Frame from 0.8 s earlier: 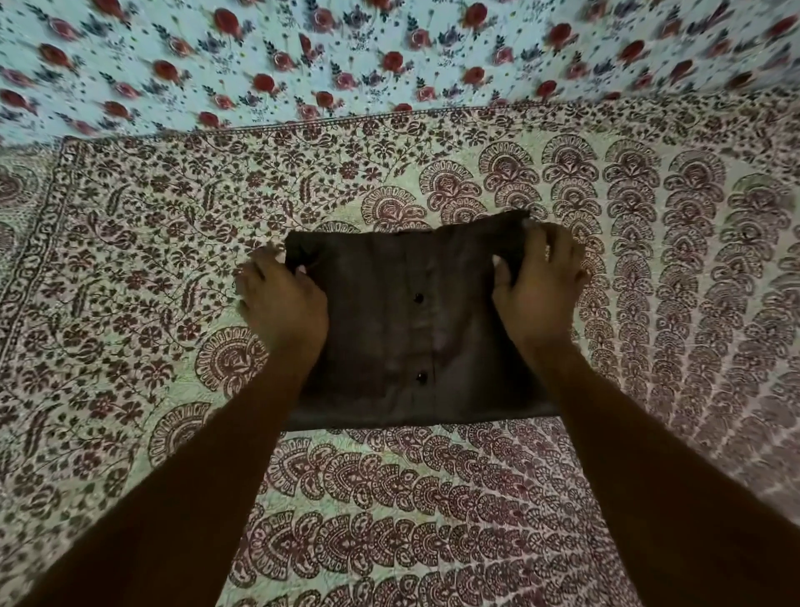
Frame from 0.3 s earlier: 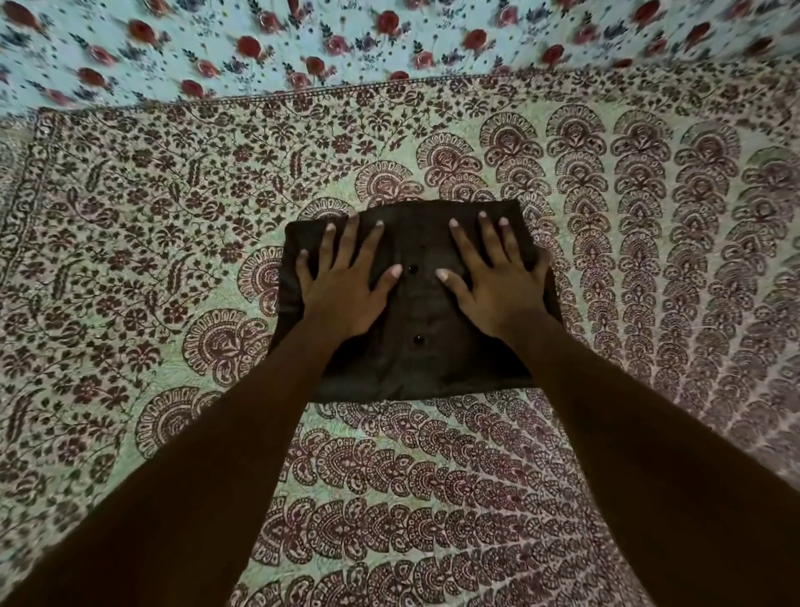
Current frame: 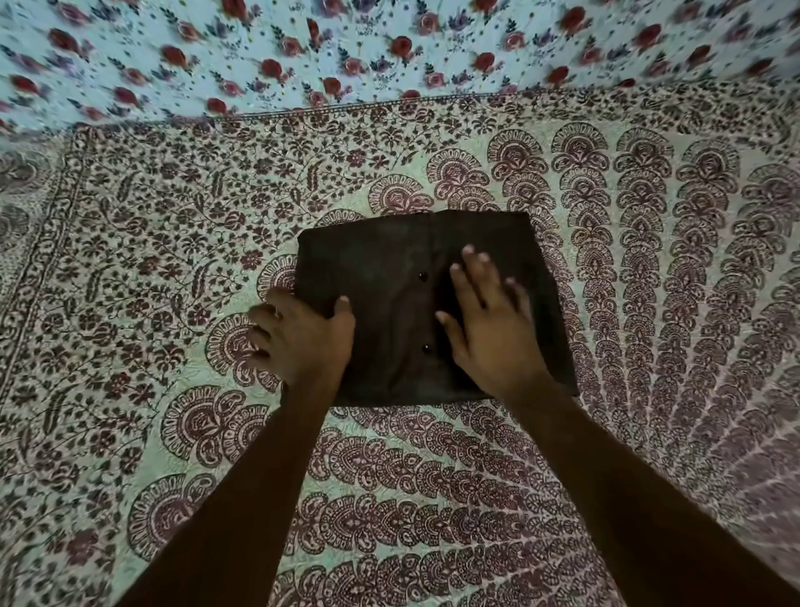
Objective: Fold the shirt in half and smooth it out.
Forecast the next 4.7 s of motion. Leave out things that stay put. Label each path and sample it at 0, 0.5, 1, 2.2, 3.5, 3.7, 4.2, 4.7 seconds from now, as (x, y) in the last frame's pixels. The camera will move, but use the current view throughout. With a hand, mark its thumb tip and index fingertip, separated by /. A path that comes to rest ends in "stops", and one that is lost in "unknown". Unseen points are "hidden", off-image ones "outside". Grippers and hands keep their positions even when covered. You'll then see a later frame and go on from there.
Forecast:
dark brown button-up shirt: (425, 309) (426, 311) (442, 304) outside hidden hidden outside outside
left hand: (344, 303)/(279, 299) (350, 308)/(318, 310) (384, 268)/(373, 264) outside/(195, 600) unknown
right hand: (446, 311)/(462, 266) (430, 333)/(444, 290) (394, 358)/(413, 289) outside unknown

